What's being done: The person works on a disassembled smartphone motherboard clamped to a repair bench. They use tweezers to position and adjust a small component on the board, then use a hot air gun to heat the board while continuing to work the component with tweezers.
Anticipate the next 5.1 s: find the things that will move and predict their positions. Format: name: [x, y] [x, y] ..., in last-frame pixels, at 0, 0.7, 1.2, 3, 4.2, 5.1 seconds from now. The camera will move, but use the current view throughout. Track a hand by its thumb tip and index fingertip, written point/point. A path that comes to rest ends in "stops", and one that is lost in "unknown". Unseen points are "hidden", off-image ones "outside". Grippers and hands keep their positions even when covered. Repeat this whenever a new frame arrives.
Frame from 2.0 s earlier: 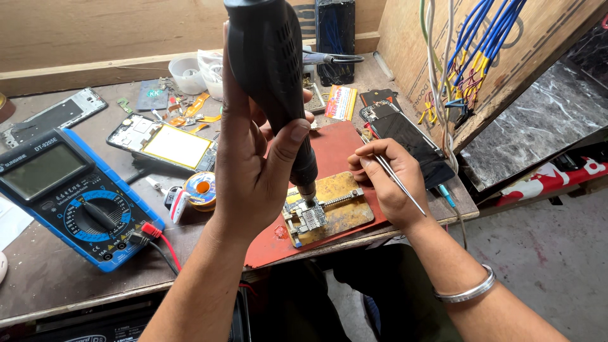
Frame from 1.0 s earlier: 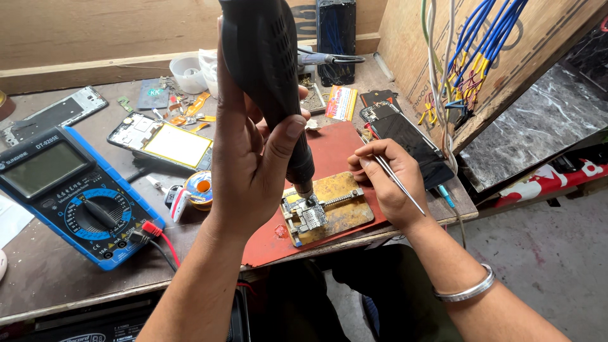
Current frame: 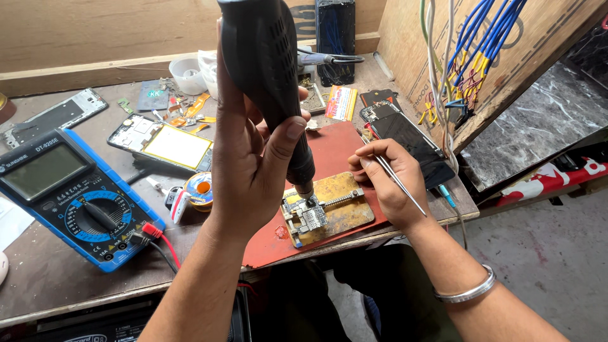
black hot air gun: [271, 87] [277, 88] [276, 90] [282, 92] [281, 90] [275, 88]
left hand: [298, 122]/[232, 51] [301, 124]/[235, 51] [303, 126]/[238, 52] [309, 127]/[246, 52] [307, 125]/[239, 50] [301, 124]/[233, 48]

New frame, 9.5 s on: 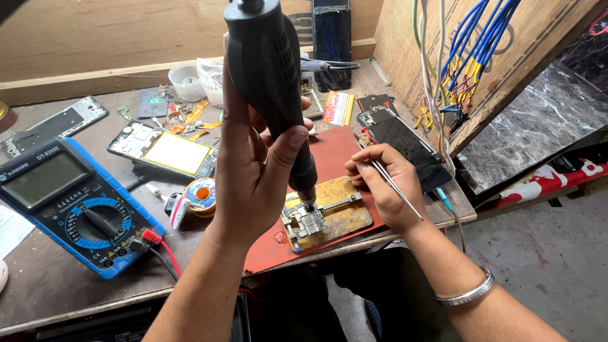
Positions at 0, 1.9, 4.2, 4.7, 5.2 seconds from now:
metal tweezers: hidden hidden hidden [396, 182] [402, 204]

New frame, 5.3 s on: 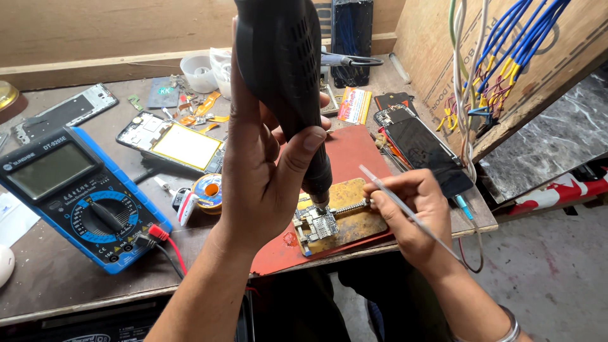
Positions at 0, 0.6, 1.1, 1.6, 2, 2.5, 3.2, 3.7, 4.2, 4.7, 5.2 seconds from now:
metal tweezers: [409, 212] [404, 209] [401, 211] stops
right hand: [380, 196]/[384, 181] [369, 215]/[367, 208] stops

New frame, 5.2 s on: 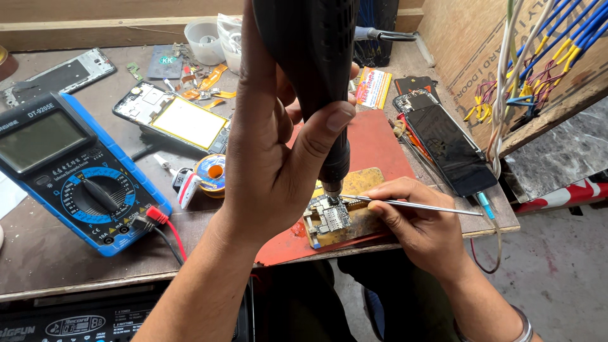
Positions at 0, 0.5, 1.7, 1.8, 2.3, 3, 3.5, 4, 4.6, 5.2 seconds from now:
right hand: [376, 205]/[373, 195] [376, 205]/[373, 194] [393, 200]/[388, 190] [391, 204]/[387, 195] [376, 215]/[372, 202] [373, 215]/[370, 202] [371, 216]/[368, 202] [381, 207]/[377, 197] stops

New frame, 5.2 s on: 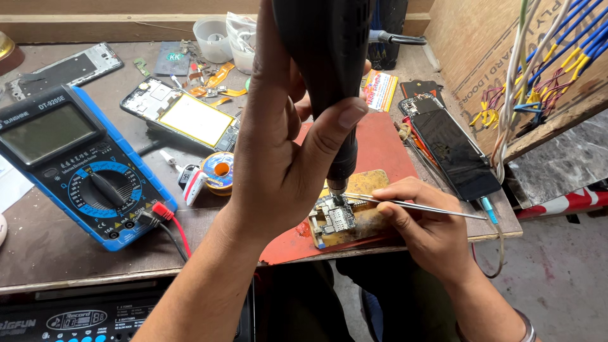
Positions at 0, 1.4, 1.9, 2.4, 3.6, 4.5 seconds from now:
black hot air gun: [331, 66] [333, 66] [333, 66] [334, 66] [338, 73] [343, 74]
metal tweezers: [414, 206] [413, 194] [413, 195] [413, 195] [422, 202] hidden
left hand: [357, 109]/[274, 11] [355, 115]/[275, 21] [356, 114]/[274, 21] [359, 114]/[274, 18] [363, 118]/[278, 19] [369, 118]/[281, 17]
right hand: [384, 205]/[381, 195] [375, 194]/[378, 190] [375, 195]/[377, 192] [374, 196]/[376, 192] [387, 201]/[388, 196] unknown

